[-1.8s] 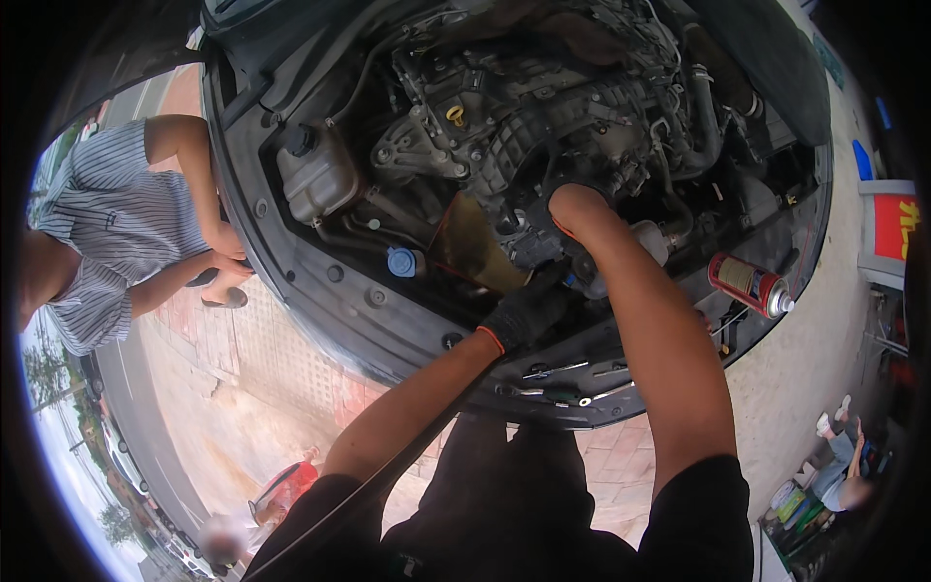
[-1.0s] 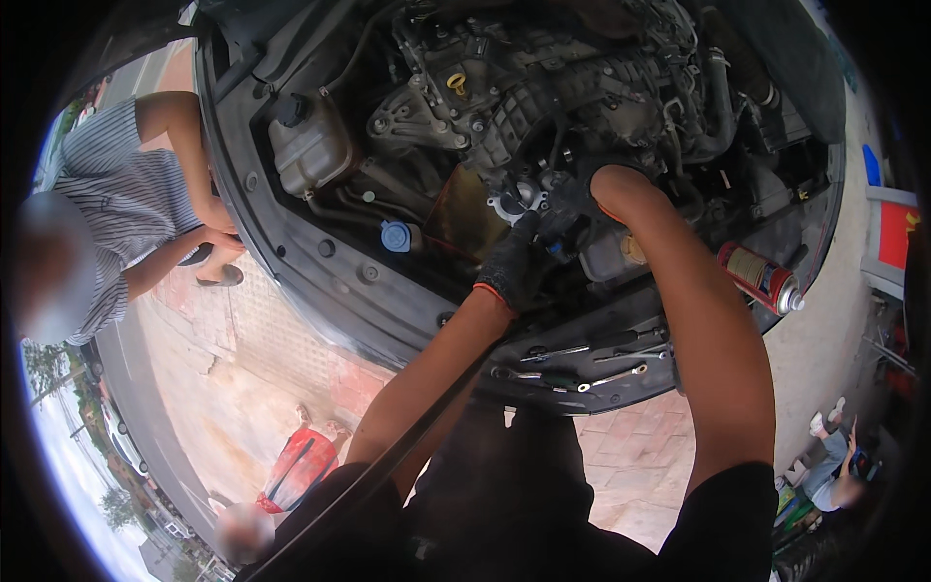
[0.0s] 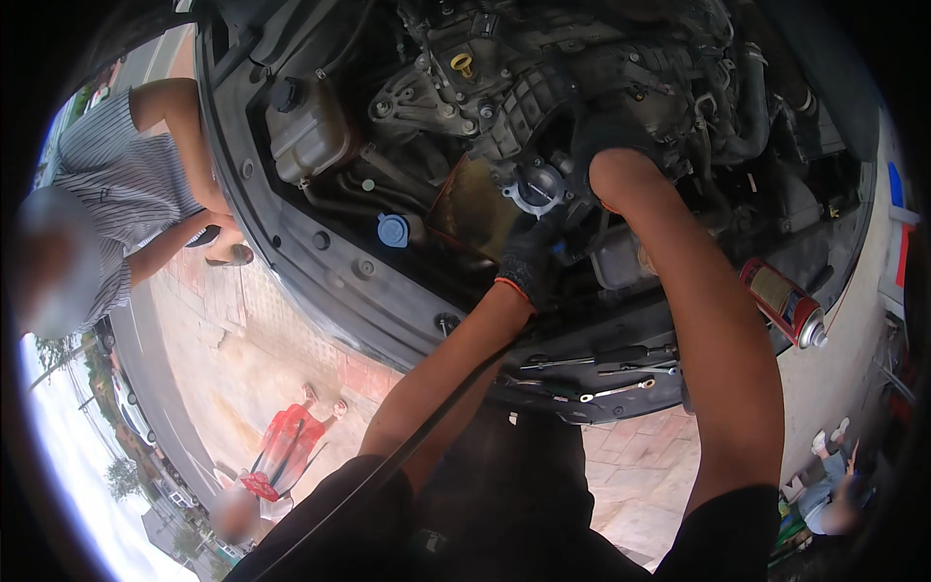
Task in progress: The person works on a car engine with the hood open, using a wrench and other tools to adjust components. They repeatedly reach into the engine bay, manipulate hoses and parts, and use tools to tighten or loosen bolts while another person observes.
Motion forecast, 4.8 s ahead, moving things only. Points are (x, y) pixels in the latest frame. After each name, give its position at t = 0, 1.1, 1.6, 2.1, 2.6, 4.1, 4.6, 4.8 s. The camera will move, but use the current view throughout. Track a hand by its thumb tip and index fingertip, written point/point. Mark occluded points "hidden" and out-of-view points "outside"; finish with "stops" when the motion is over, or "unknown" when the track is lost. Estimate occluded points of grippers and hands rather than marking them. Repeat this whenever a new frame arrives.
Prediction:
metal throttle body: (540, 186) (545, 179) (549, 169) (516, 197) (542, 191) (513, 181) (506, 189) (505, 189)
left hand: (557, 205)/(562, 196) (496, 213)/(487, 203) (544, 231)/(538, 213) (555, 195)/(549, 191) (554, 171)/(559, 166) (531, 184)/(546, 192) (531, 193)/(530, 186) (523, 187)/(535, 187)
right hand: (587, 162)/(584, 133) (582, 150)/(576, 142) (603, 139)/(592, 137) (580, 162)/(567, 154) (607, 174)/(588, 167) (594, 175)/(591, 170) (598, 179)/(588, 164) (581, 168)/(583, 163)

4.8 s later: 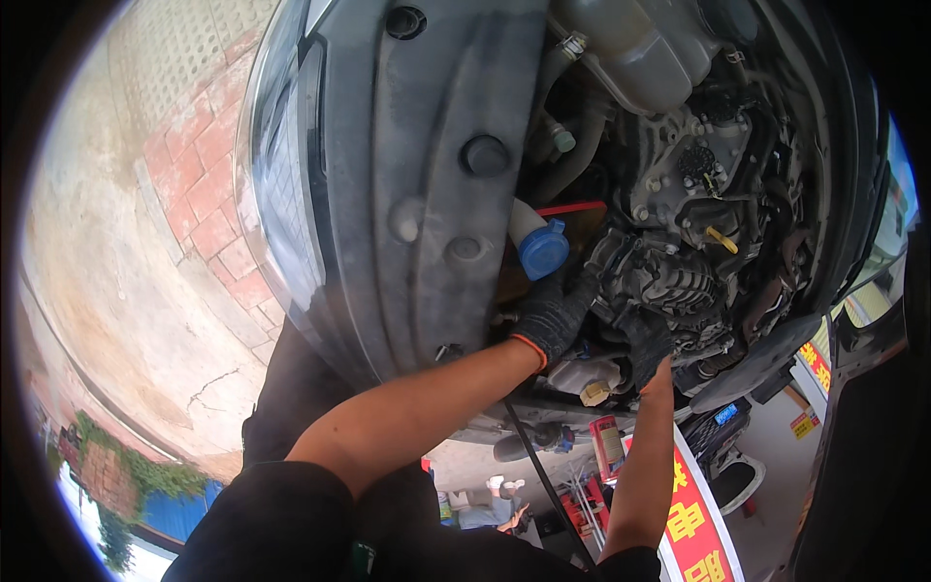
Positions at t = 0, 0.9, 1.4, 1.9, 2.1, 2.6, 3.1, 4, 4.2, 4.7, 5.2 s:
left hand: (592, 276)/(578, 261) (594, 271)/(583, 266) (597, 271)/(584, 264) (596, 273)/(582, 267) (596, 276)/(586, 267) (576, 279)/(561, 259) (482, 305)/(505, 288) (828, 166)/(847, 149) unknown
right hand: (626, 311)/(621, 295) (627, 316)/(618, 301) (625, 321)/(617, 305) (623, 341)/(619, 309) (620, 337)/(618, 317) (652, 349)/(656, 332) (608, 417)/(617, 405) (527, 460)/(515, 439) (450, 453)/(432, 438) (393, 458)/(380, 447) (450, 447)/(438, 428)

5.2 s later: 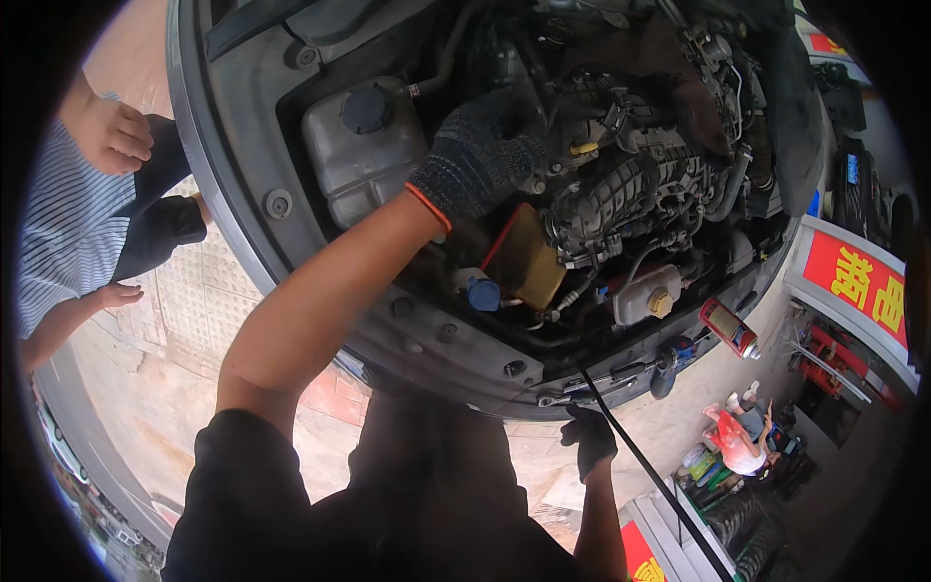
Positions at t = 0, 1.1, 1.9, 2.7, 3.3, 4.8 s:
left hand: (542, 131)/(539, 113) (485, 304)/(476, 286) (470, 306)/(464, 281) (561, 176)/(578, 161) (543, 161)/(555, 149) unknown
right hand: (586, 417)/(573, 410) (590, 300)/(584, 284) (595, 234)/(576, 226) (585, 263)/(573, 249) (601, 250)/(587, 232) (601, 233)/(591, 215)

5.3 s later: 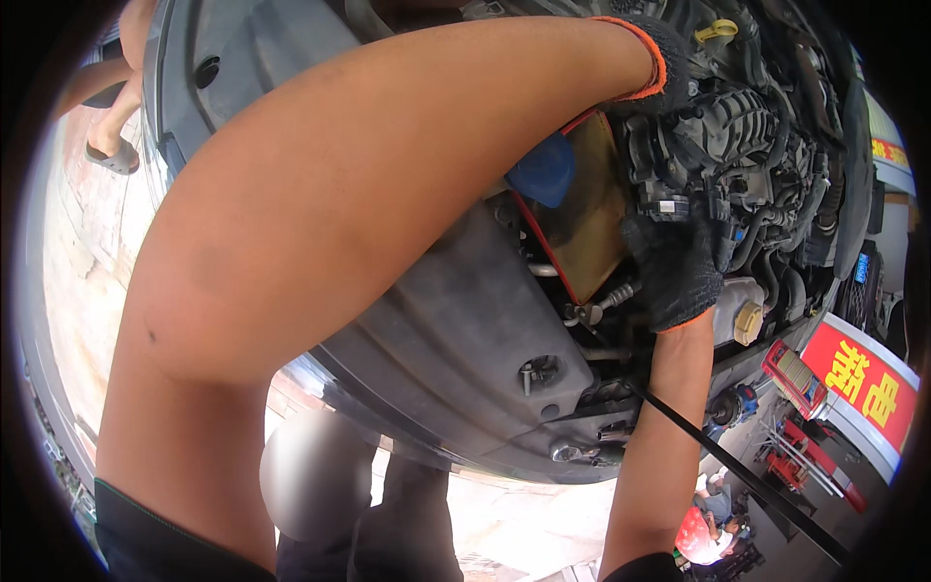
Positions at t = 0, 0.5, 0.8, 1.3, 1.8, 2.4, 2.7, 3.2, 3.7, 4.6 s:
left hand: (644, 98)/(646, 92) (648, 93)/(656, 87) (652, 96)/(662, 88) (638, 94)/(642, 83) (635, 97)/(636, 80) (626, 97)/(645, 88) (634, 98)/(648, 86) (627, 99)/(633, 86) (632, 109)/(641, 95) (684, 418)/(695, 400)
right hand: (700, 198)/(682, 181) (702, 197)/(677, 181) (697, 206)/(673, 185) (715, 468)/(725, 440) (696, 440)/(720, 429) (700, 451)/(721, 431) (662, 465)/(675, 441) (644, 474)/(655, 454) (642, 471)/(654, 451) (693, 412)/(711, 396)

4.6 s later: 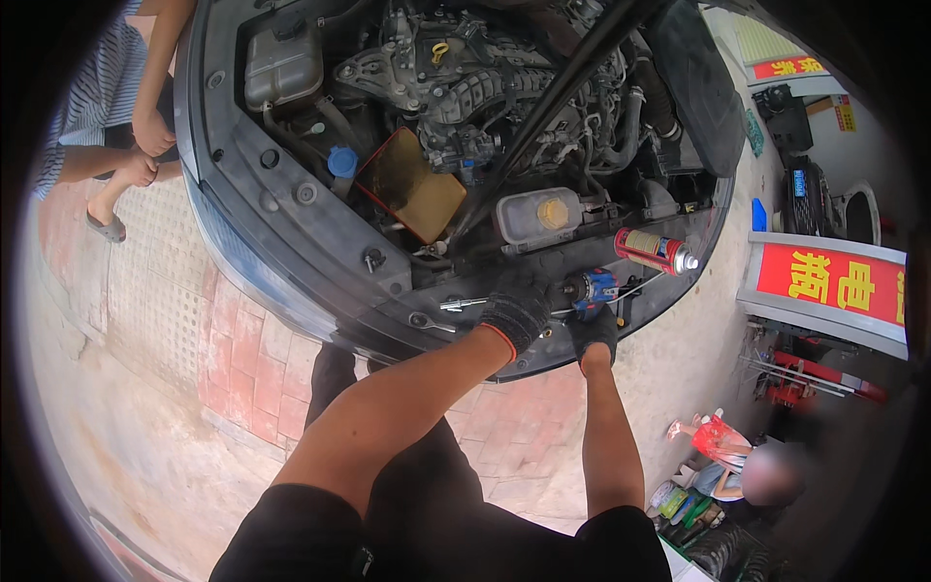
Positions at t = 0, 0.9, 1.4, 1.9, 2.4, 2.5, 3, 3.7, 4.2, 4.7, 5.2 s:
blue cordless impact driver: (592, 295) (591, 318) stops
chrome socket extension bar: (464, 303) (540, 323) (559, 113) hidden hidden hidden hidden hidden hidden hidden hidden
left hand: (531, 300)/(538, 285) (507, 332)/(514, 291) (418, 276)/(422, 231) (452, 173)/(453, 174) (428, 150)/(448, 156) (435, 157)/(451, 160) (463, 176)/(467, 179) (473, 162)/(458, 161) (464, 163)/(456, 162) (484, 174)/(468, 167) (480, 161)/(456, 170)
right hand: (570, 311)/(586, 297) (558, 306)/(556, 280) (654, 152)/(654, 132) (480, 63)/(467, 53) (484, 57)/(462, 50) (483, 54)/(461, 49) (484, 60)/(464, 56) (475, 59)/(468, 50) (479, 57)/(457, 54) (470, 48)/(456, 42) (463, 54)/(445, 52)

